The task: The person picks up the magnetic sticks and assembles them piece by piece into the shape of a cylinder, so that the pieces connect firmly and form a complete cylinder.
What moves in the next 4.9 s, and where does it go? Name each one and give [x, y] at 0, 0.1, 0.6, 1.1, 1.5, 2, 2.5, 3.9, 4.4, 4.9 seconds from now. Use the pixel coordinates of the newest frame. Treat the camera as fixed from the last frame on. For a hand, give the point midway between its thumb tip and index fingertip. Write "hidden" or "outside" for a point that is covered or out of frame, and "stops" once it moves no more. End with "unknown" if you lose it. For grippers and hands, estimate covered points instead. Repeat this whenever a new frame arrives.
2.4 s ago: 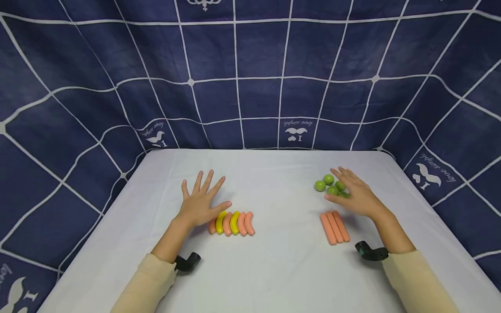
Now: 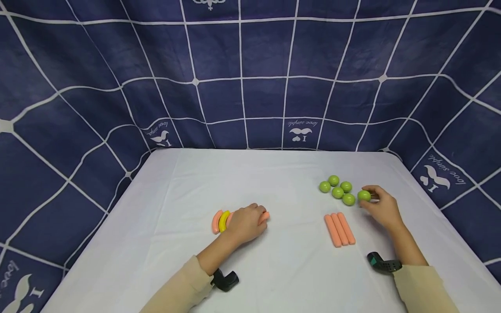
pink curved magnetic stick: [265, 217] [266, 214] [268, 210] [269, 206] [273, 204] [277, 202] [279, 203] stops
green magnetic ball: [364, 197] [361, 196] [337, 197] [318, 197] [302, 199] [292, 200] [291, 202] [295, 207] stops
left hand: [261, 221] [262, 219] [265, 213] [269, 208] [273, 205] [277, 205] [278, 205] [277, 196] [266, 204] [250, 217]
right hand: [364, 196] [361, 196] [337, 197] [316, 197] [300, 200] [288, 202] [286, 203] [291, 209] stops

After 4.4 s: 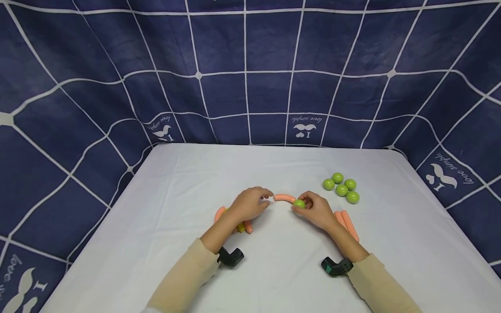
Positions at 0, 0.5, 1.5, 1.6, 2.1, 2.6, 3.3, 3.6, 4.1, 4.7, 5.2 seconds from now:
pink curved magnetic stick: [248, 228] [248, 228] [251, 224] [252, 223] [261, 220] [269, 220] [282, 221] [288, 222] [290, 220] stops
left hand: [269, 201] [253, 214] [249, 221] [249, 221] [256, 224] [264, 224] [278, 227] [285, 228] [290, 226] [292, 226] [289, 218]

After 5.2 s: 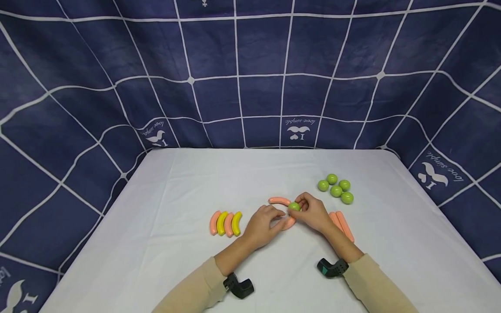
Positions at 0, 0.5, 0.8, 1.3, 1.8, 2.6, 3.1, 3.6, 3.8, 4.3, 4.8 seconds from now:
pink curved magnetic stick: [279, 200] [278, 205] [275, 208] [277, 212] [276, 221] [286, 229] stops
pink curved magnetic stick: [289, 223] [288, 229] [294, 230] [301, 229] [304, 228] [299, 215] [296, 208] [289, 206] stops
green magnetic ball: [294, 207] [292, 210] [290, 209] [289, 207] [287, 209] [284, 209] [283, 212] [277, 215] stops
left hand: [284, 220] [271, 209] [269, 212] [269, 214] [271, 217] [279, 216] [284, 214] [280, 217] stops

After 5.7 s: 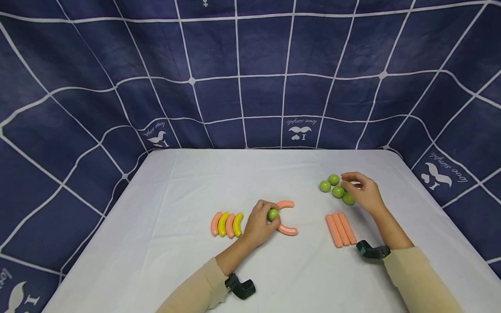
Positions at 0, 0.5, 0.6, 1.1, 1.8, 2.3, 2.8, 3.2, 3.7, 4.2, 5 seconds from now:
green magnetic ball: [346, 186] [346, 186] [346, 186] [346, 185] [348, 184] [351, 181] [345, 180] [337, 184] [326, 189] [313, 198] [300, 206]
right hand: [343, 179] [352, 180] [352, 181] [350, 183] [350, 183] [354, 179] [348, 178] [339, 182] [327, 189] [315, 198] [300, 207]

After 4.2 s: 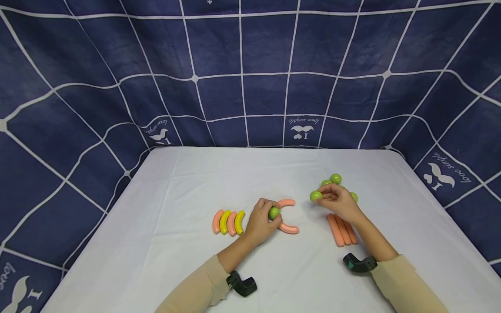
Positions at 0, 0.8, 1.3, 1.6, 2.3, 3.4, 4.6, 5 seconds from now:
green magnetic ball: [315, 197] [302, 205] [300, 203] [300, 203] [300, 203] [296, 200] stops
right hand: [317, 197] [302, 206] [299, 205] [299, 204] [307, 201] [349, 190] [355, 197] [355, 197]

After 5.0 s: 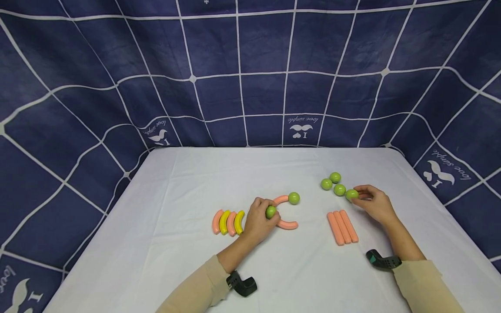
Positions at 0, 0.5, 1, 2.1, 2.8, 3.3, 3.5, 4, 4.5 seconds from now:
green magnetic ball: [352, 195] [346, 196] [335, 199] [310, 212] [304, 221] [302, 222] stops
right hand: [354, 195] [348, 197] [336, 199] [310, 214] [303, 224] [301, 225] [300, 226] [301, 228] [303, 208]

